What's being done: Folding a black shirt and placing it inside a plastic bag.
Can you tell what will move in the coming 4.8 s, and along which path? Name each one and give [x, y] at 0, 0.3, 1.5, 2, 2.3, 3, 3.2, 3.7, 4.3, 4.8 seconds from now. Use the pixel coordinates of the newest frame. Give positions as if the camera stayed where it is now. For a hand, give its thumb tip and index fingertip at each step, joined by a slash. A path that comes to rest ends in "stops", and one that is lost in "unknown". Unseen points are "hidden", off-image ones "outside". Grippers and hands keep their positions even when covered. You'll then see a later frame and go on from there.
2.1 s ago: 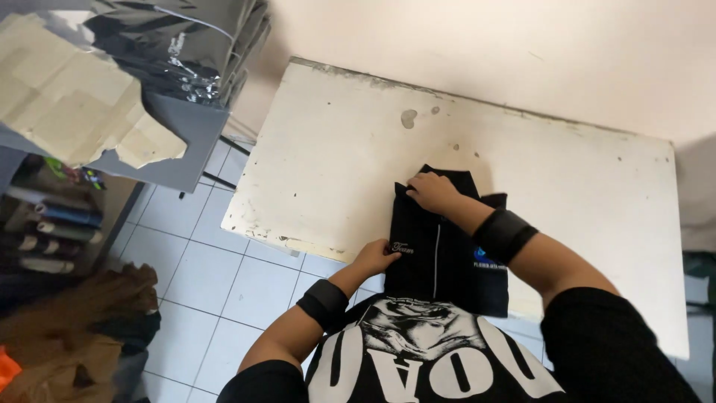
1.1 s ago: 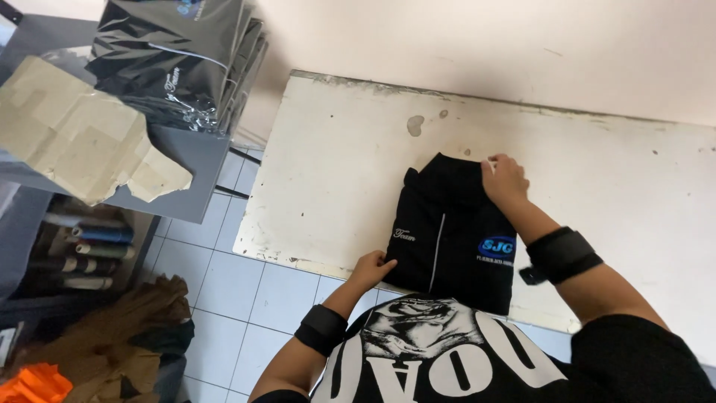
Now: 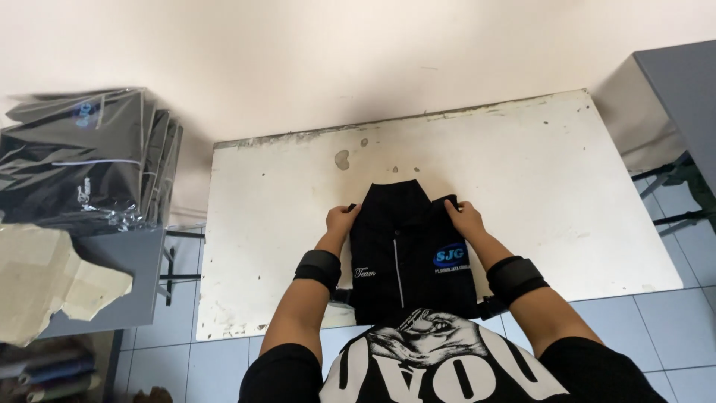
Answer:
folded black collared shirt: [409, 255] [411, 247] [410, 254] [407, 247] [408, 247] [407, 251] [406, 255] [407, 245] [404, 236] [408, 237]
left hand: [362, 206]/[356, 216] [357, 198]/[353, 202] [374, 197]/[368, 190] [369, 177]/[365, 185] [371, 179]/[370, 187] [371, 182]/[368, 193] [373, 186]/[368, 197] [370, 188]/[363, 196] [362, 185]/[364, 192] [370, 178]/[359, 174]
right hand: [446, 201]/[463, 200] [456, 196]/[460, 210] [419, 193]/[423, 184] [428, 176]/[429, 179] [429, 181]/[428, 184] [418, 181]/[421, 186] [421, 179]/[425, 194] [422, 187]/[427, 184] [425, 188]/[427, 196] [433, 181]/[432, 185]

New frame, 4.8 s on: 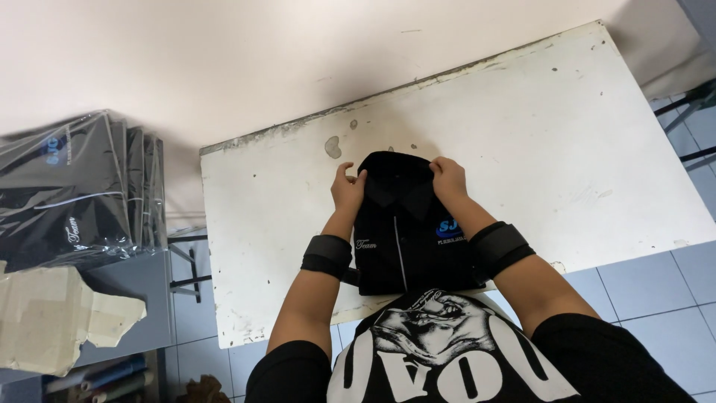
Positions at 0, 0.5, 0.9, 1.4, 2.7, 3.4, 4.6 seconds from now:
left hand: [365, 171]/[354, 167] [359, 172]/[364, 175] [364, 171]/[370, 176] [378, 172]/[374, 167] [363, 174]/[364, 175] [358, 180]/[354, 184] [357, 272]/[351, 274]
right hand: [432, 164]/[432, 168] [443, 176]/[438, 176] [438, 168]/[433, 165] [412, 168]/[414, 163] [406, 168]/[392, 166] [374, 169]/[369, 172] [351, 166]/[352, 167]

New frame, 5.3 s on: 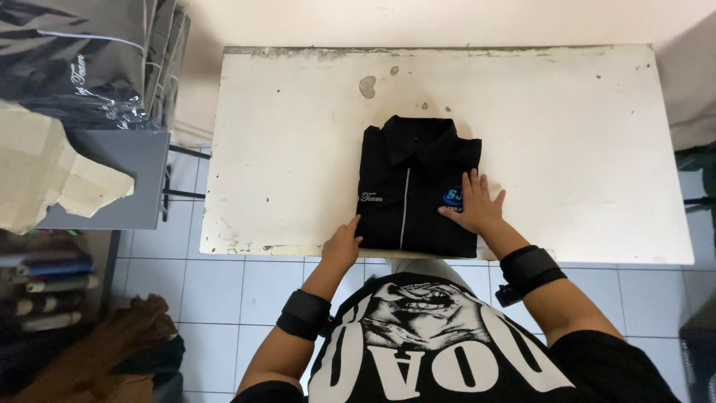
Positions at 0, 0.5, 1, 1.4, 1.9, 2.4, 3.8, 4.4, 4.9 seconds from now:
folded black collared shirt: [417, 188] [411, 205] [414, 202] [415, 204] [412, 185] [412, 180] [418, 153] [436, 162] [437, 192]
left hand: [359, 240]/[357, 217] [398, 248]/[386, 204] [406, 251]/[384, 203] [389, 257]/[377, 210] [359, 225]/[346, 213] [359, 229]/[352, 222] [309, 272]/[305, 267] [298, 234]/[296, 230] [366, 157]/[357, 154]
right hand: [439, 212]/[466, 172] [436, 199]/[441, 179] [463, 154]/[472, 145] [448, 183]/[461, 178] [459, 213]/[462, 209] [459, 202]/[476, 193] [400, 217]/[394, 189] [414, 210]/[414, 183] [413, 235]/[410, 207]

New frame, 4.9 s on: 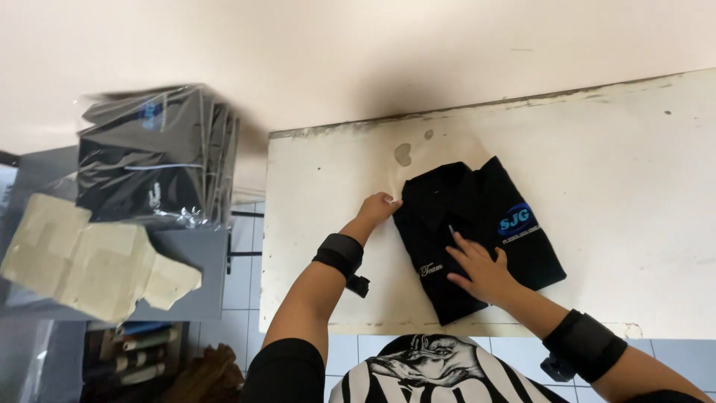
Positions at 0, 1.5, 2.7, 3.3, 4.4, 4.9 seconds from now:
folded black collared shirt: [475, 237] [423, 236] stops
clear plastic bag: hidden hidden hidden [116, 202] [141, 253] [162, 315]
flat cardboard folding template: [95, 263] [95, 263] [60, 291] [59, 281] [79, 267] [64, 272]
left hand: [400, 203]/[391, 199] [223, 312]/[205, 300] [136, 326]/[125, 319] [132, 320]/[124, 315] [164, 300]/[153, 288] [214, 329]/[196, 293]
right hand: [451, 286]/[447, 256] [478, 193]/[469, 170] [182, 232]/[170, 223] [147, 223]/[157, 221] [159, 218]/[153, 211] [179, 278]/[137, 244]

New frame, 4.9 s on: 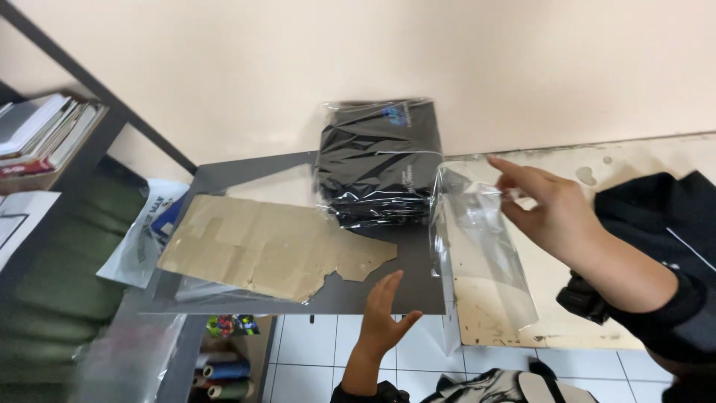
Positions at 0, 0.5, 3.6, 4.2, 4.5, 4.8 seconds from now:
clear plastic bag: [479, 241] [487, 244] hidden [639, 237] [697, 242] outside
clear plastic bag: hidden hidden [264, 217] [306, 211] stops
left hand: [418, 312]/[397, 274] [483, 307]/[474, 295] [313, 269]/[310, 263] [600, 248]/[582, 193] [607, 251]/[554, 186] [538, 245]/[494, 199]
right hand: [504, 202]/[492, 158] [541, 205]/[541, 166] unknown

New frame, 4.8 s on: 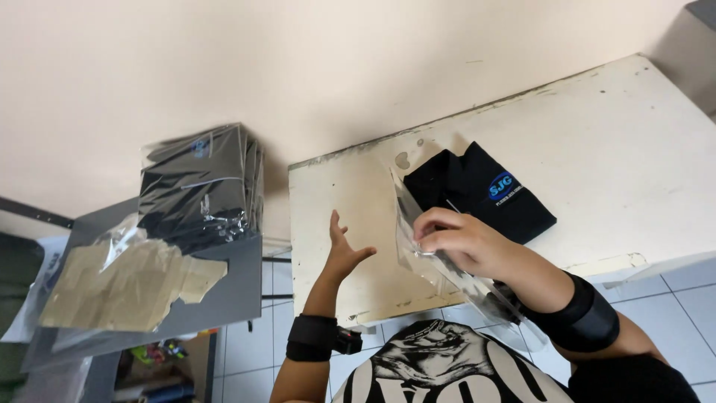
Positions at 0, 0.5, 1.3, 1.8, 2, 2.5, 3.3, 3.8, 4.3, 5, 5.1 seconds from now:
clear plastic bag: [442, 252] [399, 246] [399, 292] [405, 275] [432, 262] [387, 226] [388, 245] [373, 238] [347, 250] [370, 239] [379, 247]
left hand: [377, 251]/[335, 212] [379, 254]/[366, 208] [344, 217]/[357, 227] [362, 315]/[393, 279] [381, 312]/[389, 301] [297, 242]/[297, 240] [398, 247]/[376, 226] [334, 243]/[335, 233] [346, 235]/[361, 226] [356, 296]/[338, 267] [341, 299]/[323, 275]
right hand: [438, 240]/[423, 246] [410, 293]/[413, 302] [402, 345]/[388, 327] [407, 257]/[405, 244] [425, 223]/[423, 197] [452, 189]/[451, 165] [383, 234]/[394, 220] [425, 219]/[425, 195] [390, 250]/[377, 242] [391, 285]/[371, 245] [394, 273]/[385, 248]

